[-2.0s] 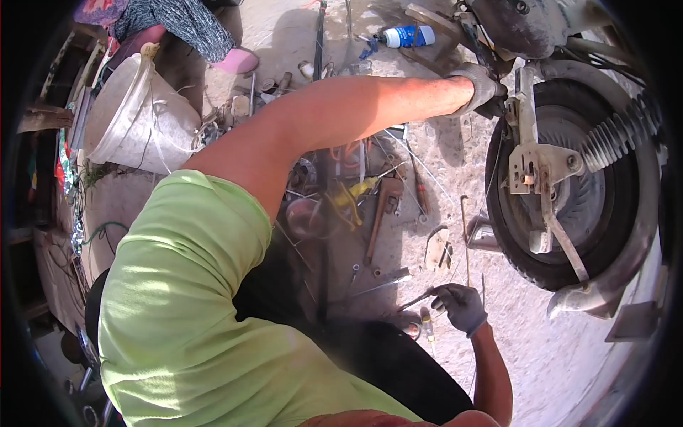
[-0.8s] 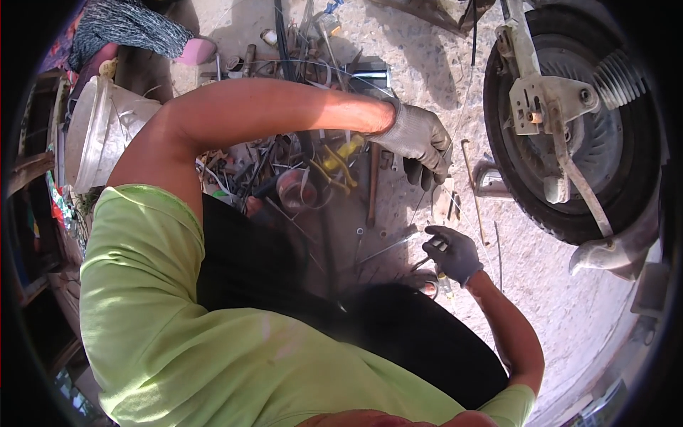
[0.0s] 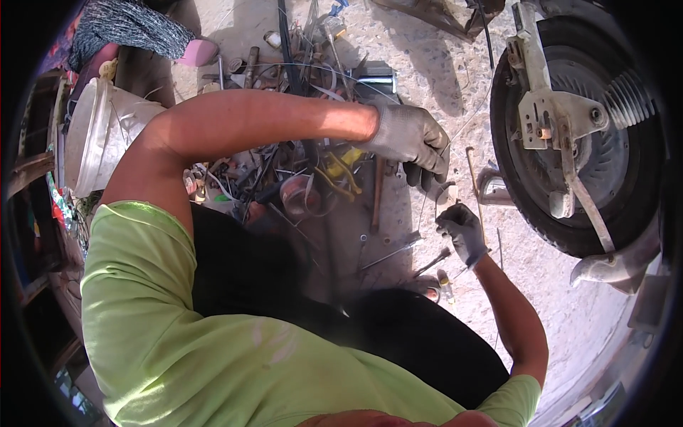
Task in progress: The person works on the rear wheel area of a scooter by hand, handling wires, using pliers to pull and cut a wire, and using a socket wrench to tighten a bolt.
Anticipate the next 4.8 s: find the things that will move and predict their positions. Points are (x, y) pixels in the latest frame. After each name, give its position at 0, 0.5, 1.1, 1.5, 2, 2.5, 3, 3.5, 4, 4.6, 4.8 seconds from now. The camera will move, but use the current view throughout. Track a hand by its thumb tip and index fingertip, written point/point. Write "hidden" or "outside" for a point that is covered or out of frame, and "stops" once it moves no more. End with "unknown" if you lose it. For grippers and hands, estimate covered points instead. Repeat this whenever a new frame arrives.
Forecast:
thin steel cable wire: (452, 139) (468, 159) (469, 158) (471, 164) (464, 134) (441, 198) (441, 192) (443, 131) (456, 126) (465, 87) (468, 82)
black cable housing: (489, 43) (489, 43) (489, 43) (489, 43) (489, 43) (489, 43) (489, 43) (446, 24) (459, 22) (459, 14) (458, 12)
left hand: (444, 172)/(440, 177) (473, 135)/(470, 146) (472, 130)/(470, 140) (481, 137)/(475, 147) (461, 174)/(456, 182) (454, 180)/(453, 187) (459, 180)/(454, 181) (467, 39)/(462, 55) (480, 45)/(476, 55) (483, 46)/(468, 56) (483, 39)/(464, 50)
right hand: (441, 223)/(444, 215) (475, 217)/(471, 205) (479, 221)/(476, 207) (479, 219)/(475, 205) (462, 231)/(451, 222) (442, 232)/(430, 225) (456, 204)/(444, 195) (455, 198)/(445, 187) (468, 178)/(450, 164) (468, 96)/(458, 88) (475, 90)/(460, 81)

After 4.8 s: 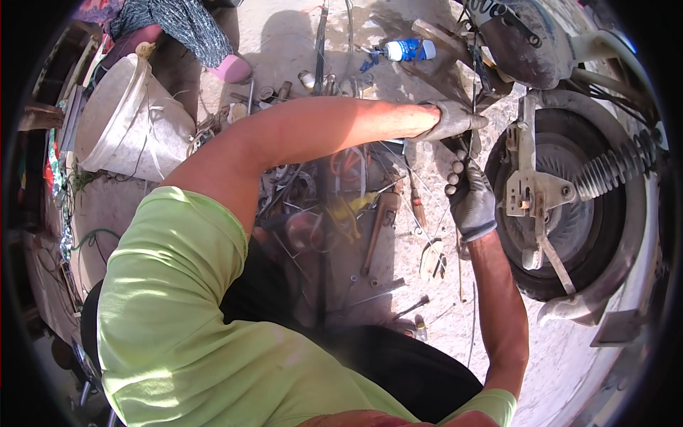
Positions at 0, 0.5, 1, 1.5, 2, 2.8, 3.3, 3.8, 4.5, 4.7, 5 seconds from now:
thin steel cable wire: (468, 155) (468, 155) (467, 150) (470, 162) (477, 165) (497, 176) (473, 140) (463, 117) (467, 78) stops
black cable housing: (474, 96) (472, 94) (473, 89) (471, 104) (474, 92) (500, 101) (486, 64) (479, 46) (453, 13) stops
left hand: (487, 121)/(469, 126) (485, 120)/(467, 123) (483, 125)/(477, 128) (481, 160)/(478, 165) (492, 136)/(486, 144) (510, 155)/(508, 166) (487, 28)/(495, 35) outside/(482, 13) outside stops
right hand: (473, 163)/(462, 153) (469, 161)/(464, 155) (469, 155)/(459, 151) (476, 164)/(469, 160) (486, 186)/(473, 167) (494, 188)/(483, 172) (463, 209)/(451, 200) (466, 142)/(454, 131) (487, 118)/(484, 103) stops

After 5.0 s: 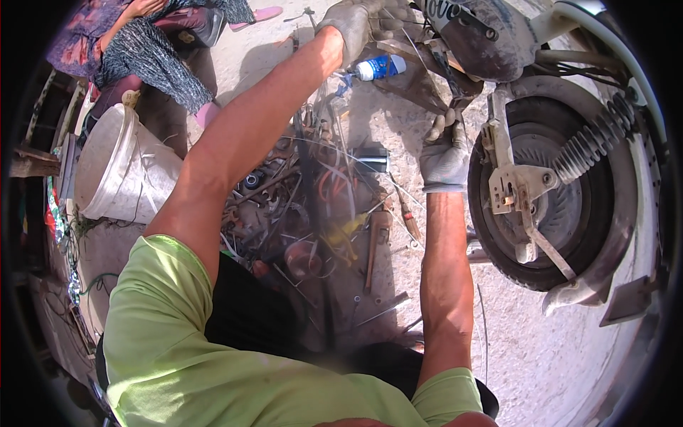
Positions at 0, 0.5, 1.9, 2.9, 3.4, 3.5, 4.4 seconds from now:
thin steel cable wire: (435, 83) (437, 85) (445, 85) (455, 99) (452, 106) (453, 106) (473, 133)
black cable housing: (406, 30) (407, 34) (416, 44) (417, 47) (415, 48) (416, 48) (444, 67)
left hand: (386, 3)/(401, 14) (389, 6)/(402, 16) (393, 9)/(407, 20) (391, 11)/(401, 19) (390, 11)/(399, 17) (391, 11)/(400, 17) (416, 29)/(428, 41)
right hand: (461, 125)/(457, 111) (464, 126)/(459, 112) (468, 129)/(461, 113) (476, 135)/(468, 118) (472, 139)/(466, 123) (473, 138)/(466, 123) (491, 174)/(490, 159)

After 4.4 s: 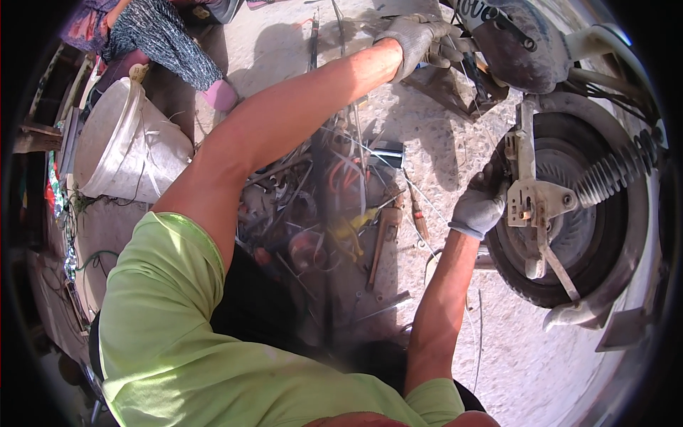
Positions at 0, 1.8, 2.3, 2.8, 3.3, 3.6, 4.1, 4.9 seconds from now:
thin steel cable wire: (493, 139) (498, 175) (483, 183) (494, 230) (485, 238) (485, 231) (489, 231) (489, 236)
black cable housing: (474, 69) (472, 104) (463, 103) (481, 110) (488, 126) (487, 123) (495, 120) (500, 122)
left hand: (449, 26)/(460, 41) (498, 142)/(500, 154) (482, 151)/(482, 162) (502, 147)/(505, 150) (482, 115)/(483, 128) (478, 90)/(480, 99) (484, 78)/(488, 86) (499, 92)/(497, 96)
right hand: (507, 183)/(507, 167) (492, 210)/(493, 198) (481, 207)/(479, 196) (488, 263)/(483, 270) (468, 291)/(464, 295) (462, 289)/(458, 291) (473, 282)/(467, 286) (480, 299)/(476, 303)

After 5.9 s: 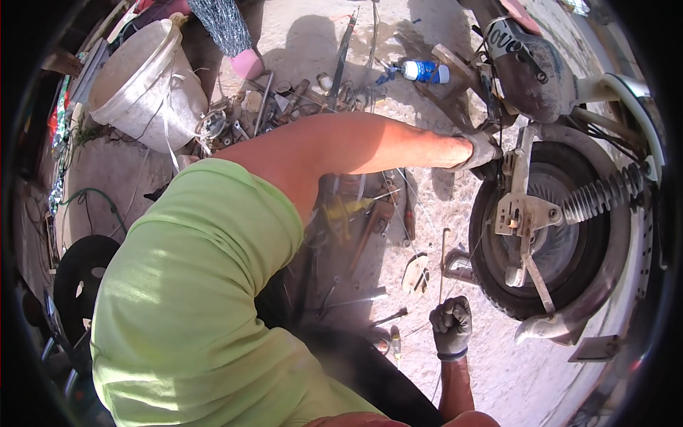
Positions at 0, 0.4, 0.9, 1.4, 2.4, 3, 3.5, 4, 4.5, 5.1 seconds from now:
thin steel cable wire: (476, 248) (475, 249) (476, 261) (474, 255) (467, 259) (457, 239) (440, 218) (449, 231) (446, 241) (453, 237)
black cable housing: (501, 133) (495, 115) (511, 144) (511, 139) (500, 146) (500, 141) stops
left hand: (501, 156)/(502, 159) (499, 149)/(498, 148) (496, 125)/(493, 124) (511, 123)/(505, 129) (495, 191)/(491, 201) (440, 257)/(434, 261) (421, 231)/(416, 235) (423, 244)/(418, 243) (391, 227)/(400, 217) (410, 148)/(407, 142)
right hand: (458, 306)/(454, 311) (461, 304)/(456, 309) (464, 305)/(458, 312) (462, 306)/(456, 313) (459, 301)/(451, 307) (439, 291)/(427, 287) (415, 272)/(408, 267) (406, 255)/(400, 255) (407, 270)/(400, 273) (407, 272)/(400, 273)

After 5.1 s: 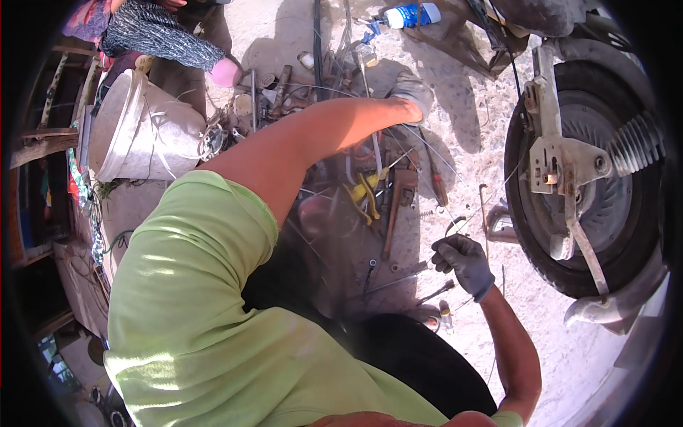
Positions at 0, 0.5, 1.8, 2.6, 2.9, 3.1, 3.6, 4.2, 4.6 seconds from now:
left hand: (424, 103)/(419, 97) (443, 126)/(442, 119) (432, 241)/(451, 227) (534, 128)/(530, 130) (530, 123)/(523, 121) (533, 124)/(523, 126) stops
right hand: (443, 247)/(436, 248) (443, 246)/(437, 247) (457, 240)/(446, 239) (455, 252)/(443, 252) (457, 255)/(446, 254) stops

